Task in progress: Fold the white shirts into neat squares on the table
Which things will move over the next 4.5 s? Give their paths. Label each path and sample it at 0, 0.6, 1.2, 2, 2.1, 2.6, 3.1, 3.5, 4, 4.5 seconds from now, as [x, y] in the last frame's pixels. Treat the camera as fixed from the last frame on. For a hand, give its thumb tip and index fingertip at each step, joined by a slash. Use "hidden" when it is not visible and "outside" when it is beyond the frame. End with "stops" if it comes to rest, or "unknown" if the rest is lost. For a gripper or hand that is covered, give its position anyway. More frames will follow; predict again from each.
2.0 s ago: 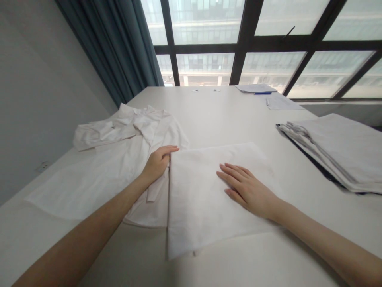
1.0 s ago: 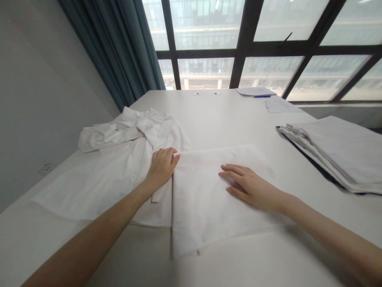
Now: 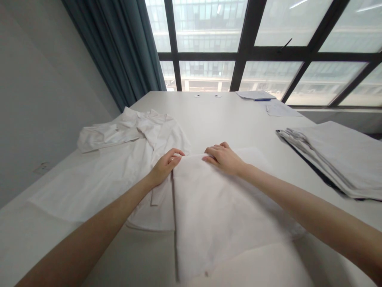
folded white shirt: [230, 206] [227, 204] [227, 206] [227, 208] [227, 210] [230, 212] [232, 210] [232, 213] stops
left hand: [181, 157]/[183, 158] [173, 150]/[182, 155] [181, 157]/[183, 157] [193, 170]/[191, 167] [198, 170]/[194, 168] [197, 170]/[191, 170] [203, 169]/[197, 169] [213, 169]/[207, 170] [219, 170]/[210, 168] [215, 169]/[208, 166]
right hand: [203, 157]/[207, 160] [206, 155]/[207, 160] [205, 157]/[207, 160] [204, 162]/[214, 165] [203, 165]/[214, 167] [220, 159]/[233, 162] [238, 158]/[243, 159] [235, 163]/[235, 163] [229, 166]/[229, 165] [225, 166]/[224, 164]

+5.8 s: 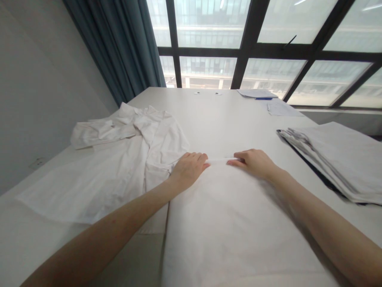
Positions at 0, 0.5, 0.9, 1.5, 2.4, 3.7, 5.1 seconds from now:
folded white shirt: [232, 214] [231, 211] [231, 209] [228, 203] stops
left hand: [208, 165]/[205, 162] [207, 164]/[204, 162] [203, 157]/[193, 163] [198, 152]/[188, 158] [207, 167]/[208, 154] stops
right hand: [228, 161]/[239, 166] [239, 154]/[252, 162] [244, 151]/[251, 160] [237, 151]/[239, 152] [225, 164]/[220, 154] stops

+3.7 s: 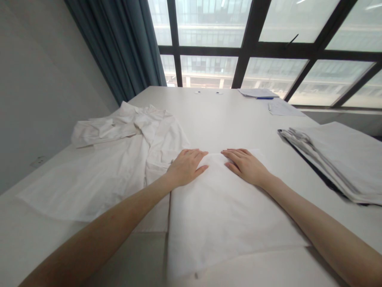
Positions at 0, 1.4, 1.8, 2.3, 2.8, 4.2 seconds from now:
left hand: [207, 166]/[208, 154] [207, 166]/[208, 155] [207, 166]/[208, 155] [208, 166]/[209, 155] [207, 166]/[209, 155] [174, 165]/[184, 153]
right hand: [226, 164]/[222, 154] [226, 164]/[221, 155] [226, 164]/[221, 155] [226, 163]/[220, 155] [226, 164]/[220, 154] [256, 151]/[255, 144]

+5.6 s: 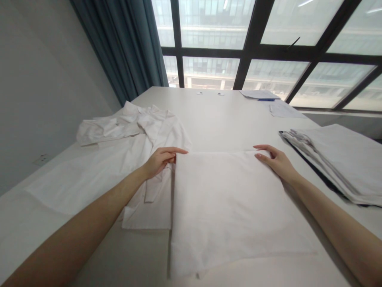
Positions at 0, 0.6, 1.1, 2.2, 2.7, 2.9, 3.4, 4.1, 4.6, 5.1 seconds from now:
folded white shirt: [232, 205] [231, 209] [233, 210] [233, 210] [233, 208] [233, 210] [235, 211] [233, 211] [233, 209] [245, 186]
left hand: [177, 156]/[185, 153] [185, 157]/[188, 158] [186, 159]/[188, 156] [182, 156]/[187, 154] [180, 151]/[187, 153] [181, 153]/[187, 154] [182, 157]/[186, 152] [196, 170]/[200, 158] [198, 183]/[202, 161] [193, 168]/[202, 160]
right hand: [256, 154]/[254, 149] [256, 157]/[252, 150] [256, 155]/[255, 152] [258, 155]/[256, 153] [259, 155]/[257, 152] [258, 155]/[257, 153] [256, 154]/[253, 151] [231, 174]/[223, 158] [242, 169]/[238, 153] [247, 161]/[241, 150]

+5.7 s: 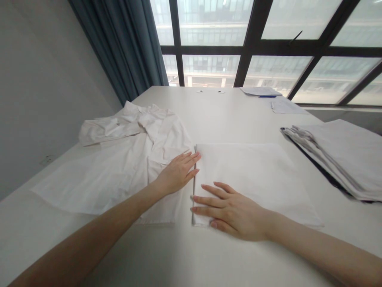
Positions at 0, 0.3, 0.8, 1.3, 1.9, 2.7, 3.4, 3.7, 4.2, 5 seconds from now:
folded white shirt: [248, 183] [248, 183] [248, 183] [247, 181] [259, 187] [256, 213] [240, 217] [240, 217] [240, 216] [232, 206]
left hand: [198, 170]/[202, 157] [200, 173]/[201, 157] [201, 180]/[201, 159] [219, 230]/[227, 192] [194, 164]/[200, 157] [198, 168]/[202, 157] [194, 159]/[195, 158] [194, 157]/[191, 163] [196, 158]/[191, 167] [189, 143]/[193, 143]
right hand: [211, 227]/[191, 212] [212, 252]/[189, 229] [237, 172]/[227, 163] [247, 160]/[243, 148] [270, 157]/[282, 166] [255, 156]/[253, 151] [252, 154]/[250, 154] [253, 152]/[252, 153] [253, 153]/[257, 160] [246, 148]/[247, 146]

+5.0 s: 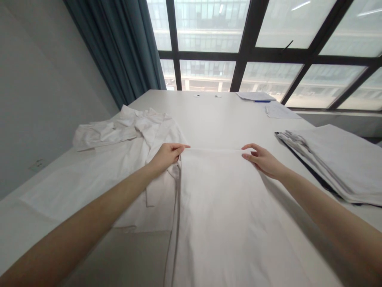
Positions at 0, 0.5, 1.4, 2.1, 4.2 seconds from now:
folded white shirt: [228, 211] [220, 196] [220, 197] [221, 197] [356, 156]
left hand: [186, 148]/[190, 148] [210, 185]/[213, 168] [199, 203]/[201, 176] [181, 181]/[188, 166] [187, 184]/[194, 174]
right hand: [242, 154]/[242, 151] [225, 173]/[220, 161] [262, 269]/[241, 226] [243, 175]/[240, 163] [360, 139]/[371, 136]

